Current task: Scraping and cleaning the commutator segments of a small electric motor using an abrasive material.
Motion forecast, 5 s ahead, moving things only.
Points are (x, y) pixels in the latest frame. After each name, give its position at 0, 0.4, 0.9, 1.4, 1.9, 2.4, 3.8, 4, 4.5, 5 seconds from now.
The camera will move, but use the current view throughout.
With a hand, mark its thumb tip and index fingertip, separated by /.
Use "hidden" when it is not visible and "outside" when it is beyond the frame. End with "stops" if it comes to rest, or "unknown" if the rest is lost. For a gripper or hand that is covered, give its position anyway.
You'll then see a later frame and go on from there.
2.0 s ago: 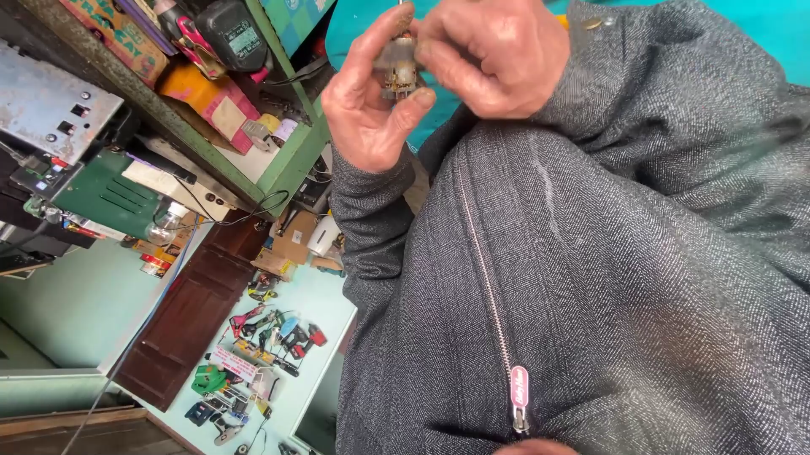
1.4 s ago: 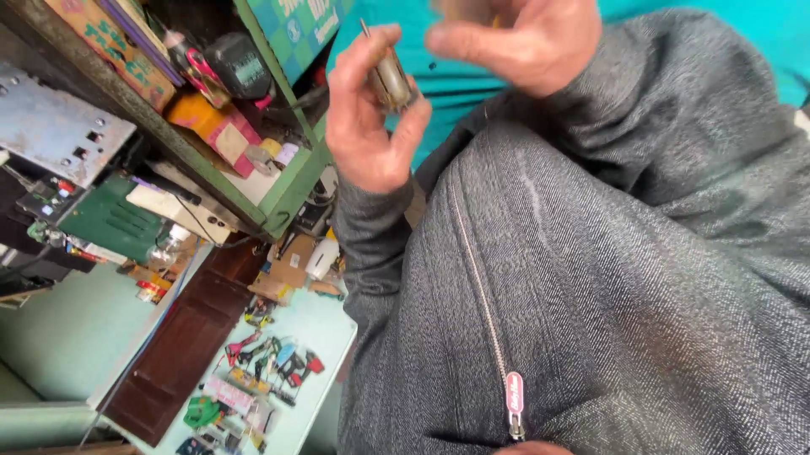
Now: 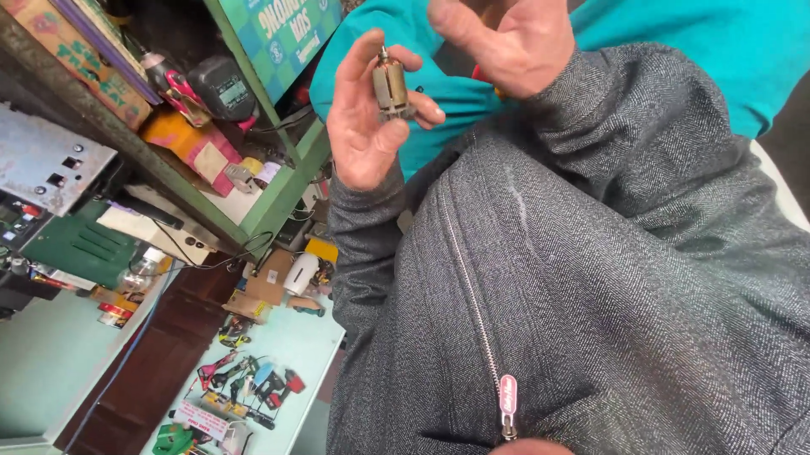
small electric motor rotor: (390, 88) (386, 84) (384, 85) (388, 92) (394, 98) (387, 98) (389, 106) stops
flat metal utility blade: hidden (439, 16) (392, 58) (383, 61) (382, 66) (382, 80) (381, 87) (380, 82) (381, 98) (378, 95)
left hand: (401, 123)/(374, 36) (398, 112)/(383, 52) (391, 117)/(372, 47) (398, 124)/(372, 57) (400, 127)/(377, 64) (395, 121)/(377, 53) (398, 133)/(384, 68) stops
right hand: outside/(480, 32) outside/(469, 56) (419, 56)/(407, 40) (412, 63)/(420, 60) (407, 75)/(417, 70) (408, 83)/(425, 77) (403, 84)/(424, 82) (403, 80)/(417, 79) (403, 91)/(419, 88) (403, 93)/(420, 89)

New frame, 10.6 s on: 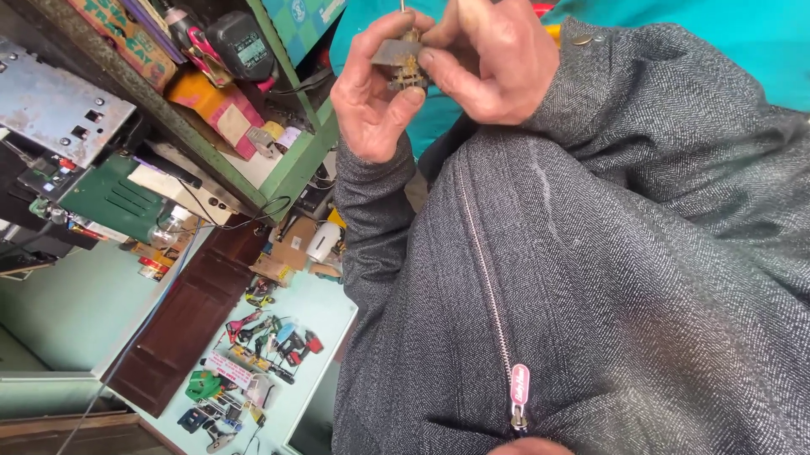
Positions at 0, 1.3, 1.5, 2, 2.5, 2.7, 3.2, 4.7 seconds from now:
left hand: (419, 93)/(405, 20) (422, 94)/(411, 25) (422, 96)/(413, 30) (424, 92)/(416, 30) (425, 92)/(417, 28) (426, 87)/(421, 32) (413, 94)/(403, 25) (421, 89)/(408, 20)
right hand: (424, 56)/(444, 45) (430, 58)/(442, 53) (429, 54)/(442, 54) (431, 59)/(452, 61) (428, 58)/(447, 54) (425, 62)/(445, 62) (431, 57)/(442, 50) (425, 62)/(444, 61)

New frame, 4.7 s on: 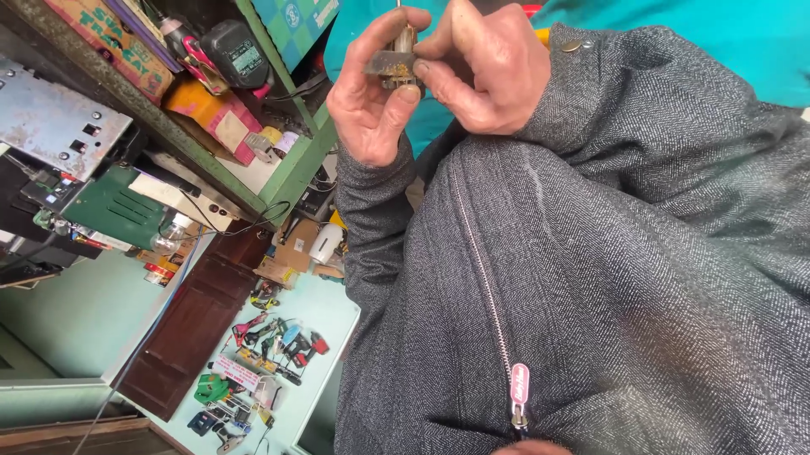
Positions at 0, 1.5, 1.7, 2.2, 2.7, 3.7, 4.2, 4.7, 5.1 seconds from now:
small electric motor rotor: (401, 59) (392, 83) (389, 79) stops
flat metal utility blade: (391, 63) (386, 86) (388, 94) (386, 79) (385, 72) (382, 70) (385, 76) (384, 83) (384, 69)
left hand: (411, 89)/(396, 19) (406, 111)/(392, 57) (403, 110)/(393, 55) (405, 102)/(391, 53) (403, 102)/(389, 51) (386, 104)/(384, 55) (402, 99)/(388, 49) stops
right hand: (416, 61)/(435, 59) (440, 73)/(413, 67) (441, 82)/(413, 71) (435, 70)/(415, 64) (435, 69)/(414, 63) (428, 60)/(412, 58) (433, 61)/(414, 59) (427, 71)/(411, 67) (432, 61)/(414, 62)

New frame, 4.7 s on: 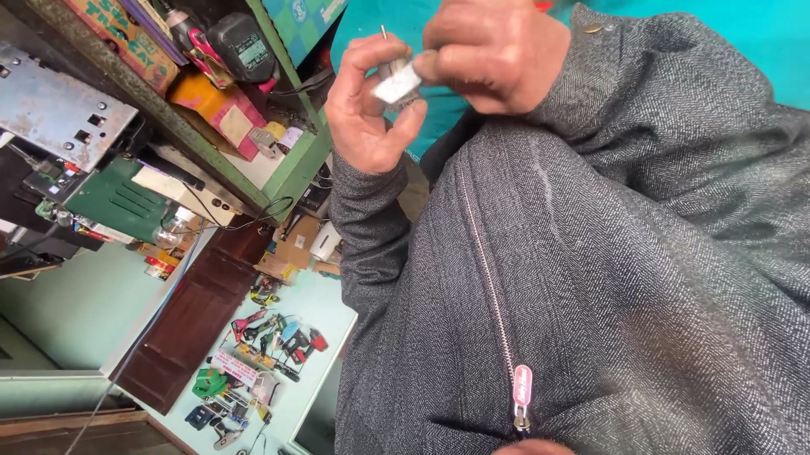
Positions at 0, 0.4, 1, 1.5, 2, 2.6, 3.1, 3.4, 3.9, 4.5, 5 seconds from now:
flat metal utility blade: (397, 83) (398, 69) (398, 82) (395, 71) (397, 68) (393, 75) (396, 76) (398, 65) (396, 65) (393, 97) (394, 95)
left hand: (418, 101)/(401, 52) (420, 100)/(401, 49) (419, 101)/(402, 51) (417, 100)/(398, 49) (418, 99)/(397, 51) (415, 104)/(397, 58) (416, 101)/(400, 53) (417, 99)/(395, 49) (388, 102)/(384, 37) (411, 103)/(391, 45) (415, 107)/(398, 50)
right hand: (440, 72)/(424, 68) (445, 62)/(428, 63) (438, 72)/(425, 70) (437, 66)/(423, 67) (434, 69)/(424, 61) (430, 70)/(425, 65) (434, 70)/(428, 65) (435, 64)/(425, 60) (430, 58)/(425, 52) (438, 81)/(417, 77) (451, 90)/(417, 77)

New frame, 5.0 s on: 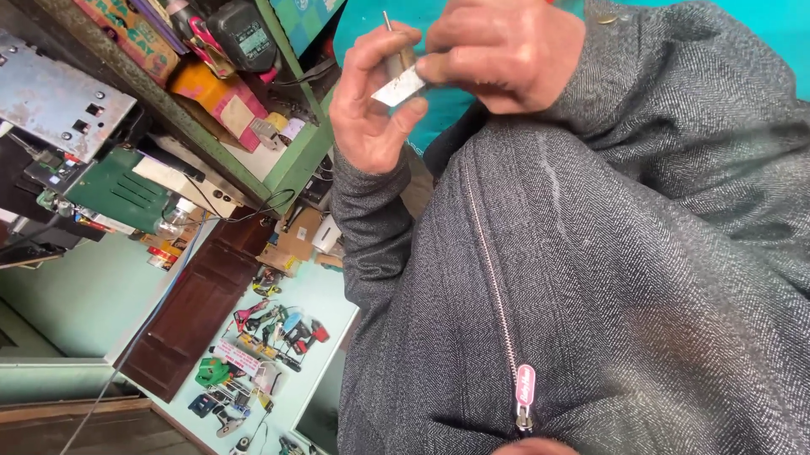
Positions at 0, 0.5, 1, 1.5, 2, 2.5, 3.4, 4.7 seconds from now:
flat metal utility blade: (399, 87) (413, 38) (398, 53) (400, 39) (397, 74) (395, 63) (396, 61) (402, 29)
left hand: (420, 99)/(403, 40) (412, 98)/(395, 36) (415, 92)/(390, 24) (424, 98)/(396, 30) (422, 96)/(400, 27) (419, 99)/(402, 27) (415, 96)/(401, 25) (420, 85)/(404, 16)
right hand: (458, 83)/(422, 68) (445, 39)/(439, 42) (422, 52)/(433, 55) (426, 35)/(441, 44) (422, 58)/(432, 64) (420, 50)/(436, 59) (424, 49)/(440, 61) (437, 26)/(429, 25)

